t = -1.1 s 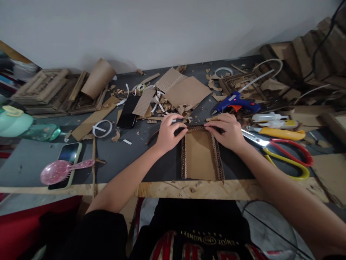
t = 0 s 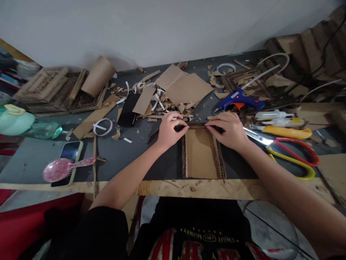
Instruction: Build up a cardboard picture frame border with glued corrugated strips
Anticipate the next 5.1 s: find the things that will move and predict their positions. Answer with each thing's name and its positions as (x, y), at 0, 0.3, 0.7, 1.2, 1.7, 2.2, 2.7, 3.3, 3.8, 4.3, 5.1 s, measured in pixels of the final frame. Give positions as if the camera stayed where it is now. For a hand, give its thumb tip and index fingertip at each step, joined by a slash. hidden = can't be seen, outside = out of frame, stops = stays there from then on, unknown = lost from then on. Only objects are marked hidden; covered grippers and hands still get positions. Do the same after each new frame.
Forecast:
left hand: (187, 125)/(185, 126) (187, 124)/(185, 127) (187, 125)/(185, 127) (187, 125)/(185, 126) (184, 122)/(186, 120) (185, 125)/(187, 122) (185, 125)/(187, 122) (184, 124)/(189, 121) (186, 124)/(191, 122) (194, 129)/(194, 126) (186, 130)/(187, 122)
right hand: (208, 126)/(205, 127) (210, 125)/(205, 125) (211, 126)/(208, 123) (218, 124)/(209, 126) (216, 125)/(208, 127) (214, 126)/(208, 127) (206, 134)/(197, 129) (205, 134)/(197, 127) (206, 134)/(196, 126) (203, 129)/(199, 123) (235, 109)/(244, 97)

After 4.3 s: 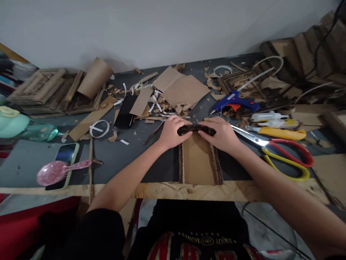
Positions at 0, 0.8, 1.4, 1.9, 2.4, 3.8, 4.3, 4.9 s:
blue hot glue gun: (235, 100) (231, 103) (236, 98) (218, 113) (214, 118) (222, 115) (218, 119) (216, 120)
left hand: (191, 131)/(191, 127) (183, 131)/(184, 123) (181, 132)/(182, 126) (181, 132)/(182, 127) (181, 132)/(184, 127) stops
right hand: (200, 131)/(196, 124) (231, 111)/(240, 98) (231, 109)/(241, 95) (220, 120)/(221, 106) (220, 121)/(215, 111) (227, 119)/(225, 107) (226, 119)/(219, 112) (224, 120)/(217, 114)

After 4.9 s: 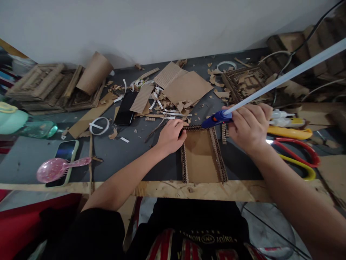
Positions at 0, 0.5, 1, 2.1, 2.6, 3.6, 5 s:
blue hot glue gun: (219, 118) (221, 115) (237, 100) (237, 101) (237, 101) (231, 104) (237, 100)
left hand: (183, 129)/(187, 127) (183, 130)/(187, 127) (183, 129)/(187, 127) (191, 129)/(192, 126) (193, 128)/(194, 125) (184, 130)/(187, 121) (198, 128)/(198, 126)
right hand: (228, 118)/(220, 112) (233, 115)/(225, 107) (236, 110)/(253, 87) (202, 128)/(201, 126) (203, 127)/(201, 128) (227, 114)/(227, 97) (230, 111)/(243, 97)

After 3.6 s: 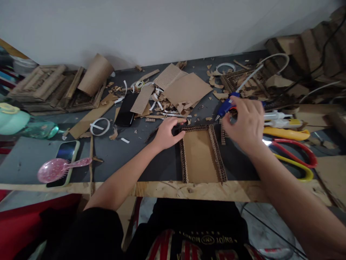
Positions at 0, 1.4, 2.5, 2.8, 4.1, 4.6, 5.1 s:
blue hot glue gun: (230, 105) (235, 102) (234, 102) (235, 101) (223, 110) (220, 112) (229, 109)
left hand: (183, 131)/(186, 122) (197, 129)/(197, 127) (200, 128)/(200, 127) (199, 127)/(198, 128) (190, 129)/(191, 127) stops
right hand: (225, 115)/(226, 99) (228, 112)/(241, 98) (228, 113)/(238, 99) (228, 112)/(239, 98) (221, 118)/(228, 105) (221, 120)/(227, 107) (231, 116)/(236, 107)

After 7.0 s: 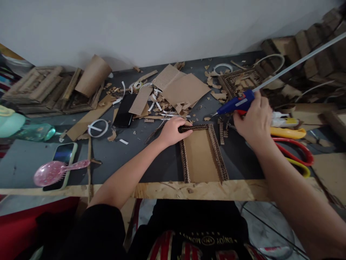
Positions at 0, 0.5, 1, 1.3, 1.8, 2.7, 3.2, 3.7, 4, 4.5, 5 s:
cardboard picture frame with corrugated border: (203, 153) (203, 153) (202, 155) (202, 155) (203, 155) (201, 154) (208, 162) (207, 160) (207, 160) (203, 157) (198, 146)
left hand: (191, 130)/(191, 127) (191, 130)/(190, 128) (192, 130)/(192, 128) (192, 130)/(191, 128) (191, 130)/(190, 128) (186, 131)/(188, 126) (191, 136)/(192, 132) (190, 133)/(190, 133) (191, 133)/(191, 132) (187, 129)/(188, 128) (178, 125)/(185, 122)
right hand: (234, 112)/(250, 91) (213, 127)/(209, 118) (207, 129)/(204, 127) (206, 129)/(204, 127) (206, 129)/(203, 126) (206, 129)/(204, 125) (198, 135)/(192, 131) (198, 133)/(192, 131) (197, 133)/(192, 132) (201, 132)/(194, 128) (200, 137)/(189, 135)

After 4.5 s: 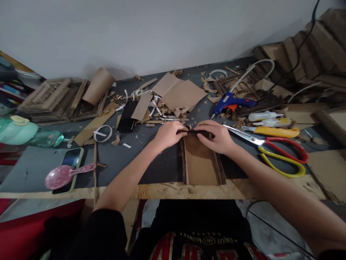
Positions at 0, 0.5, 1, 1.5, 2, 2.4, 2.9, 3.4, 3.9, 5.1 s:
blue hot glue gun: (230, 102) (230, 102) (230, 102) (230, 102) (228, 102) (221, 106) (225, 92) (209, 104) (209, 106) (212, 105)
cardboard picture frame with corrugated border: (202, 157) (196, 148) (196, 147) (197, 149) (195, 153) (196, 149) stops
short corrugated cardboard strip: (195, 131) (193, 125) (192, 124) (192, 124) (193, 128) (193, 126) stops
left hand: (186, 132)/(187, 131) (177, 129)/(183, 125) (181, 130)/(185, 120) (185, 133)/(188, 126) (184, 136)/(188, 124) (184, 134)/(185, 123) (183, 132)/(181, 122) stops
right hand: (198, 134)/(192, 131) (198, 139)/(188, 137) (199, 138)/(193, 132) (200, 133)/(193, 125) (232, 111)/(241, 97) (221, 113)/(228, 104) (223, 103)/(231, 91) (211, 113)/(215, 99) (212, 114)/(213, 101) (213, 113)/(217, 101)

